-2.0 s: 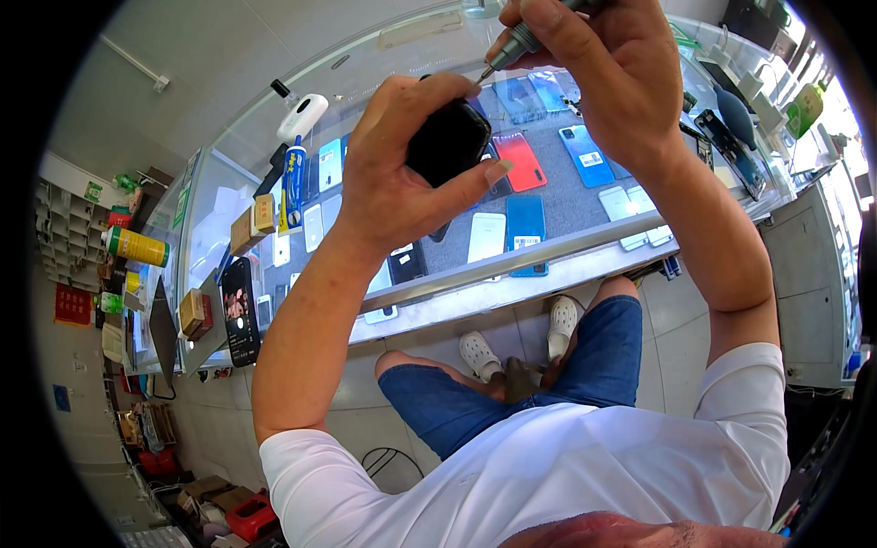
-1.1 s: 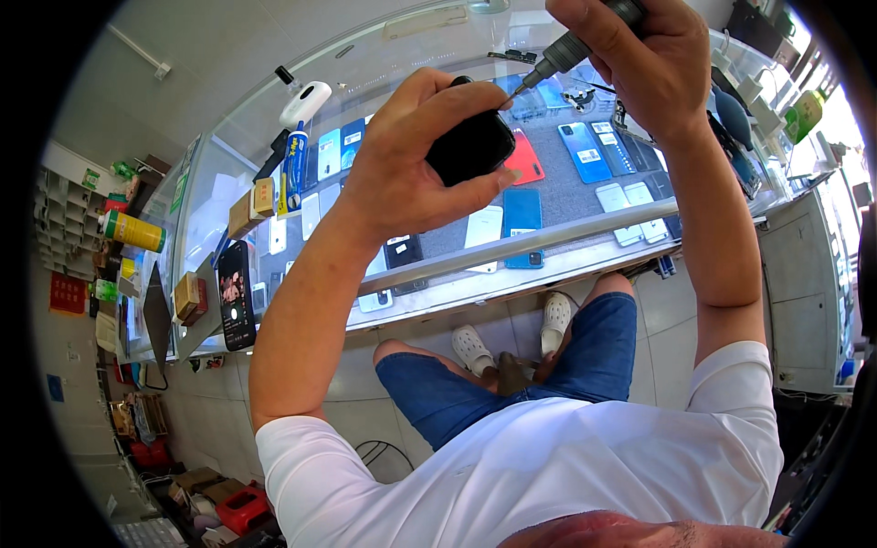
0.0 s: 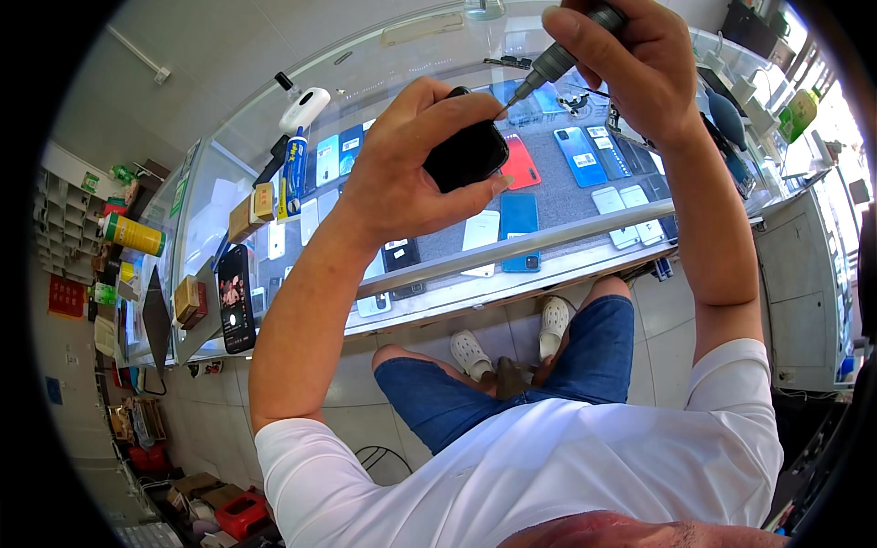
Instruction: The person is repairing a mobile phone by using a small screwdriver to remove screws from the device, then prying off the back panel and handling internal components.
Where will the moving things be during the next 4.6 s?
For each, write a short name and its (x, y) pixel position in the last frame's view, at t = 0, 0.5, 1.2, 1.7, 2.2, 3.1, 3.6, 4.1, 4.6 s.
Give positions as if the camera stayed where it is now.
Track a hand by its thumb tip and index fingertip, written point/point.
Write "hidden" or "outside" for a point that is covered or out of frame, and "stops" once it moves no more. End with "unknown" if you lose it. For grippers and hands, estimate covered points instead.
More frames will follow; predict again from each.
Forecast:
black smartphone: (467, 151) (467, 150) (466, 149) (467, 148) (462, 146) (218, 181) (218, 188) (220, 196) (219, 197)
gray precision screwdriver: (554, 62) (551, 58) (554, 64) (555, 65) (572, 51) (553, 61) (554, 53) outside (652, 16)
left hand: (483, 183)/(495, 111) (484, 184)/(494, 111) (486, 185)/(496, 113) (497, 183)/(502, 113) (486, 174)/(505, 114) (232, 193)/(233, 147) (221, 209)/(237, 158) (217, 213)/(236, 162) (268, 104)/(278, 93)
right hand: (566, 21)/outside (565, 22)/outside (558, 23)/outside (571, 29)/outside (576, 3)/outside (544, 23)/(527, 16) (546, 16)/(529, 8) outside (666, 13)/(668, 15)

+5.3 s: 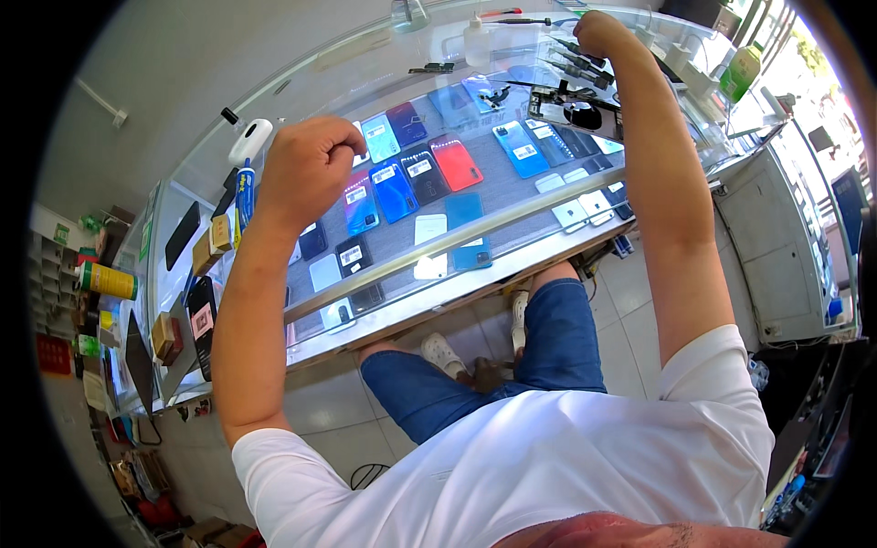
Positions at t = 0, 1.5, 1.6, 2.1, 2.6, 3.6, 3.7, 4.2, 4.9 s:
open phone chassis: (577, 112) (581, 105) (579, 105) (486, 153) (392, 220) stops
black logic board: (433, 68) (433, 68) (433, 68) (433, 68) (433, 68) (420, 68) (407, 41) (368, 93) (369, 95)
left hand: (338, 144)/(354, 145) (330, 138)/(346, 140) (329, 139)/(345, 140) (320, 133)/(337, 134) (311, 135)/(328, 131) (310, 137)/(325, 133) (305, 122)/(318, 113) (332, 101)/(345, 105) (328, 97)/(342, 112)
right hand: (591, 41)/(583, 36) (589, 124)/(582, 76) (589, 124)/(583, 78) (523, 175)/(505, 120) (423, 163)/(416, 134) (440, 58)/(442, 57) (424, 44)/(425, 42) (375, 84)/(370, 83) (389, 96)/(375, 87)

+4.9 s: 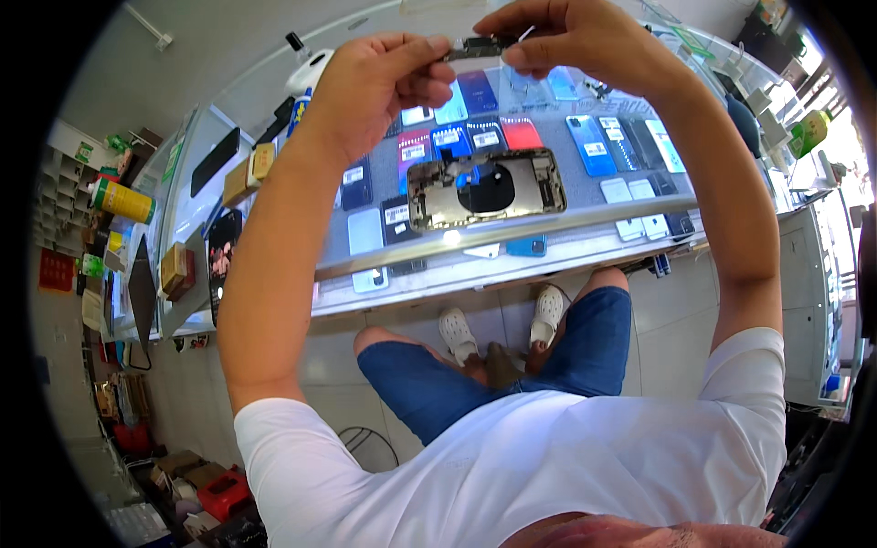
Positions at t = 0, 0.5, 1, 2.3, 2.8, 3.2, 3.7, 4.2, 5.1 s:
black logic board: (482, 48) (501, 67) (526, 65) (489, 111) (481, 119) (481, 152) (477, 158) (450, 173) (474, 185)
left hand: (435, 37)/(445, 58) (456, 61)/(454, 84) (427, 174)/(431, 151) (464, 230)/(469, 200) (460, 230)/(468, 199) (461, 228)/(470, 201) (471, 240)/(473, 204) (491, 258)/(472, 209) (494, 258)/(472, 209)
right hand: (507, 55)/(486, 42) (531, 91)/(519, 67) (544, 81)/(520, 86) (510, 124)/(490, 140) (507, 123)/(483, 135) (512, 150)/(495, 145) (502, 159)/(489, 148) (484, 184)/(471, 165) (502, 181)/(479, 165)

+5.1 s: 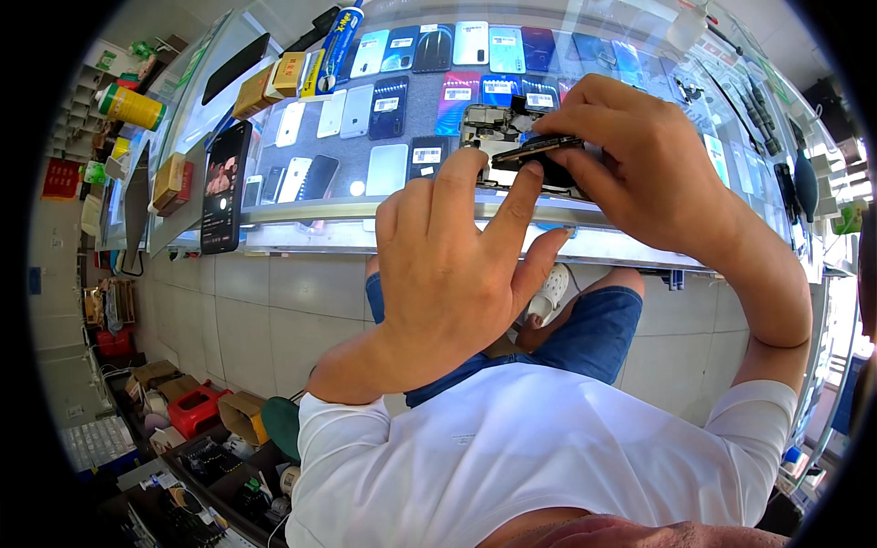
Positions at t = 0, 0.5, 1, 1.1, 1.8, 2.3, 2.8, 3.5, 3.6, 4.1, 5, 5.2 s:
black logic board: (537, 147) (528, 130) (518, 137) (517, 137) (527, 128) (543, 122) (544, 124) (533, 130) (527, 131) (518, 130) stops
left hand: (540, 235)/(532, 173) (538, 235)/(532, 173) (537, 233)/(529, 174) (538, 233)/(530, 175) (535, 232)/(530, 174) (500, 134)/(518, 112) (497, 137)/(519, 119) (467, 140)/(507, 116) (440, 144)/(492, 116) (407, 155)/(468, 120) (413, 165)/(465, 133) (420, 165)/(470, 127)
right hand: (573, 152)/(552, 126) (571, 145)/(548, 115) (565, 151)/(527, 110) (560, 153)/(526, 111) (566, 150)/(564, 117) (565, 141)/(571, 106) (587, 134)/(580, 107) (573, 134)/(567, 125) (568, 141)/(563, 132) (570, 143)/(557, 135) (569, 140)/(549, 128) (571, 140)/(550, 128)

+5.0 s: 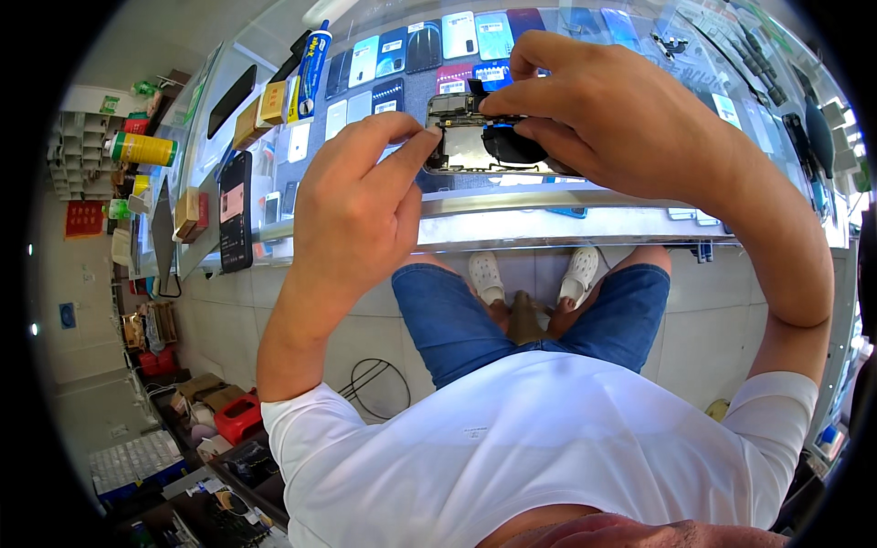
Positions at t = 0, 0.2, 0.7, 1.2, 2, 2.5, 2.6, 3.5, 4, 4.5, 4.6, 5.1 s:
open phone chassis: (506, 134) (506, 134) (507, 133) (554, 128) (542, 127) (541, 129) stops
black logic board: (481, 121) (483, 119) (487, 107) (530, 108) (523, 105) (520, 108) (521, 107) (521, 107) (520, 106) (522, 104) (521, 104) (512, 116)
left hand: (389, 171)/(432, 133) (396, 169)/(436, 125) (449, 182)/(457, 82) (491, 181)/(517, 118) (470, 153)/(506, 126) (473, 167)/(517, 136) (473, 170)/(518, 137) (468, 163)/(507, 135) (466, 148)/(500, 128) (457, 144)/(500, 127) (439, 137)/(488, 120) (424, 135)/(486, 113)
right hand: (535, 120)/(515, 112) (539, 120)/(516, 112) (555, 140)/(525, 99) (602, 126)/(555, 85) (603, 157)/(553, 116) (597, 167)/(553, 119) (595, 168)/(555, 122) (594, 164)/(555, 120) (595, 153)/(556, 120) (598, 151)/(556, 119) (596, 147)/(555, 117) (580, 106)/(523, 96)

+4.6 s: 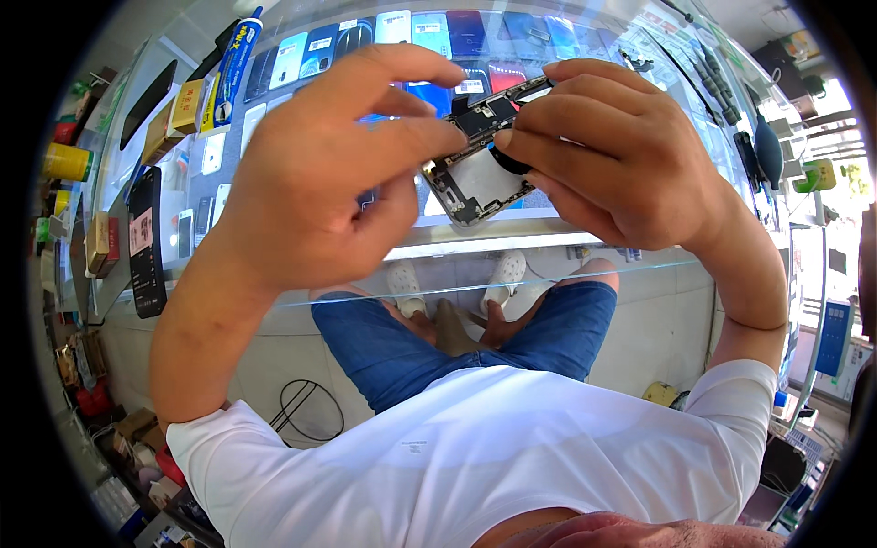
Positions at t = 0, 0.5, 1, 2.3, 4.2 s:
open phone chassis: (499, 147) (498, 152) (501, 166) (496, 168) (512, 165)
black logic board: (484, 119) (472, 132) (465, 149) (457, 158) (473, 142)
left hand: (383, 155)/(446, 137) (364, 151)/(442, 128) (373, 157)/(443, 130) (395, 165)/(455, 138) (434, 207)/(466, 165)
right hand: (559, 168)/(522, 136) (546, 123)/(486, 109) (567, 149)/(499, 135) (550, 188)/(491, 144) (559, 150)/(510, 146)

